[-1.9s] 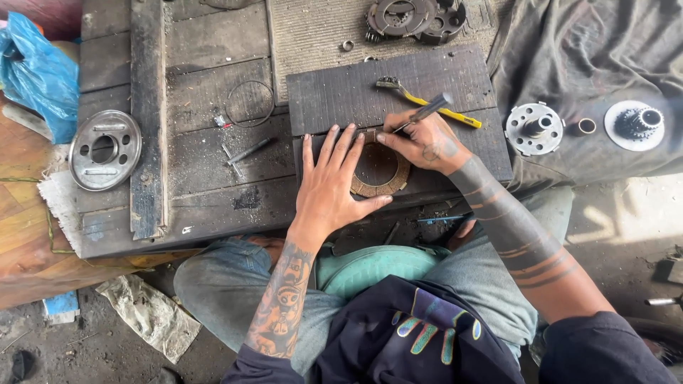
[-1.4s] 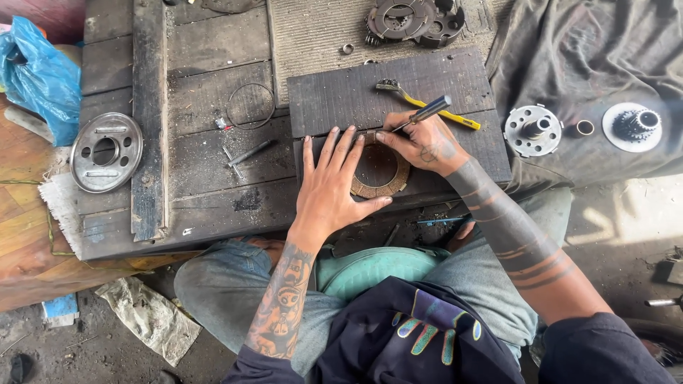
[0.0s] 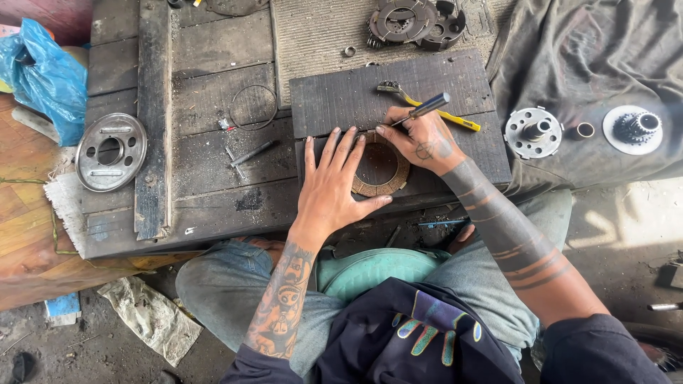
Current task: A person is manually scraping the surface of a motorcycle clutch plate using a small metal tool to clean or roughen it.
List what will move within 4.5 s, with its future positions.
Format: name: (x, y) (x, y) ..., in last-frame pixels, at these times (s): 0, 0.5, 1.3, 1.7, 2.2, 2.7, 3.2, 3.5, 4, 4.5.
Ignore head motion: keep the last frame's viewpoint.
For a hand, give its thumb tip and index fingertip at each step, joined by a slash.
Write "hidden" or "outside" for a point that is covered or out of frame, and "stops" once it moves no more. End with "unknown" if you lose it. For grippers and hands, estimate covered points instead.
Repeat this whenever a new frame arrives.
small black-handled metal scraping tool: (419, 110) (422, 116) (419, 121) (418, 117) (437, 105) (431, 125) (433, 132) (423, 142) (423, 136) (444, 125)
brown ring-shaped clutch friction plate: (376, 164) (378, 164) (375, 163) (376, 164) (375, 165) (371, 172) (366, 173) (361, 171) (363, 167) (365, 164)
left hand: (389, 201)/(362, 141) (390, 201)/(363, 141) (389, 200)/(362, 140) (390, 201)/(363, 142) (390, 201)/(360, 142) (395, 202)/(349, 143) (389, 205)/(350, 146) (384, 203)/(347, 145) (383, 200)/(349, 141) (386, 198)/(351, 136)
right hand: (380, 128)/(391, 135) (381, 133)/(390, 136) (380, 138)/(387, 139) (383, 129)/(392, 132) (388, 116)/(394, 118) (389, 130)/(394, 132) (386, 140)/(389, 133) (382, 146)/(383, 138) (381, 141)/(382, 137) (397, 124)/(400, 119)

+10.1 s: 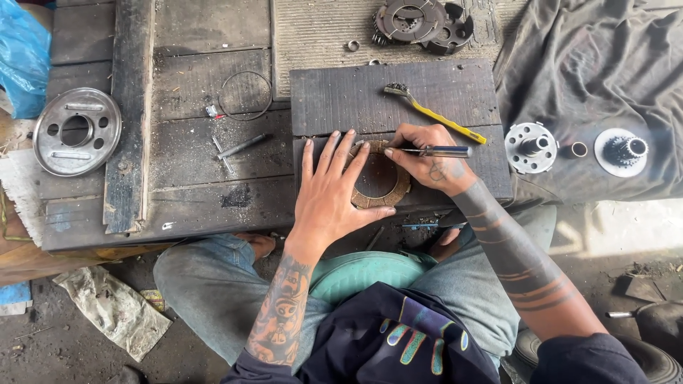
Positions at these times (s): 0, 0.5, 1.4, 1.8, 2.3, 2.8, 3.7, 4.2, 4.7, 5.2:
small black-handled metal scraping tool: (430, 151) (431, 151) (431, 152) (431, 153) (430, 150) (427, 149) (445, 149) (442, 150) (444, 148) (450, 147)
left hand: (393, 212)/(367, 148) (393, 212)/(367, 149) (393, 213)/(368, 148) (394, 212)/(367, 147) (393, 213)/(368, 148) (392, 212)/(367, 147) (375, 173)/(366, 133) (377, 158)/(375, 150) (393, 150)/(379, 135) (361, 136)/(369, 116)
right hand: (389, 152)/(394, 150) (389, 153)/(394, 149) (391, 152)/(395, 149) (392, 152)/(396, 150) (390, 150)/(394, 145) (391, 147)/(395, 143) (400, 144)/(404, 137) stops

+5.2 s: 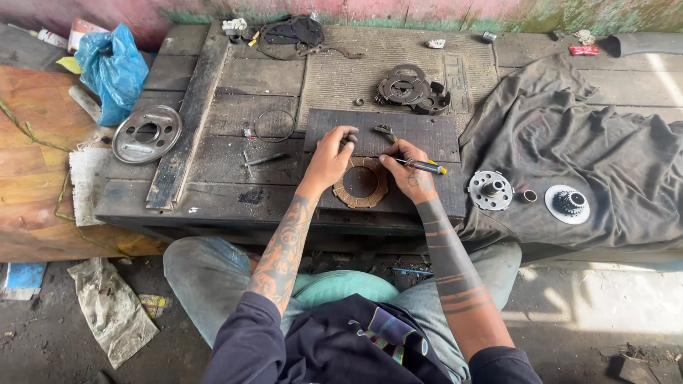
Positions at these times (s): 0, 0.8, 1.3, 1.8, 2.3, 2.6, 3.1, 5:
left hand: (349, 144)/(357, 132) (365, 168)/(361, 158) stops

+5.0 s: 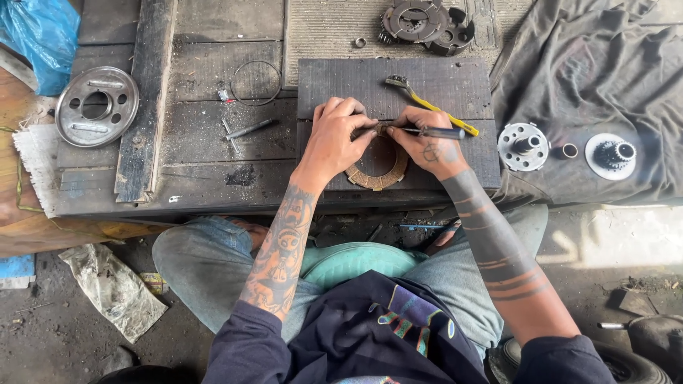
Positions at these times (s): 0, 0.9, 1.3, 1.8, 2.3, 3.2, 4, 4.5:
small black-handled metal scraping tool: (426, 131) (430, 134) (428, 136) (428, 136) (427, 134) (428, 134) (431, 136) (443, 123)
right hand: (392, 129)/(396, 129) (392, 133)/(397, 132) (392, 134)/(396, 133) (393, 135)/(397, 133) (395, 130)/(399, 129) (392, 134)/(398, 133) (392, 134)/(397, 133) (403, 119)/(405, 119)

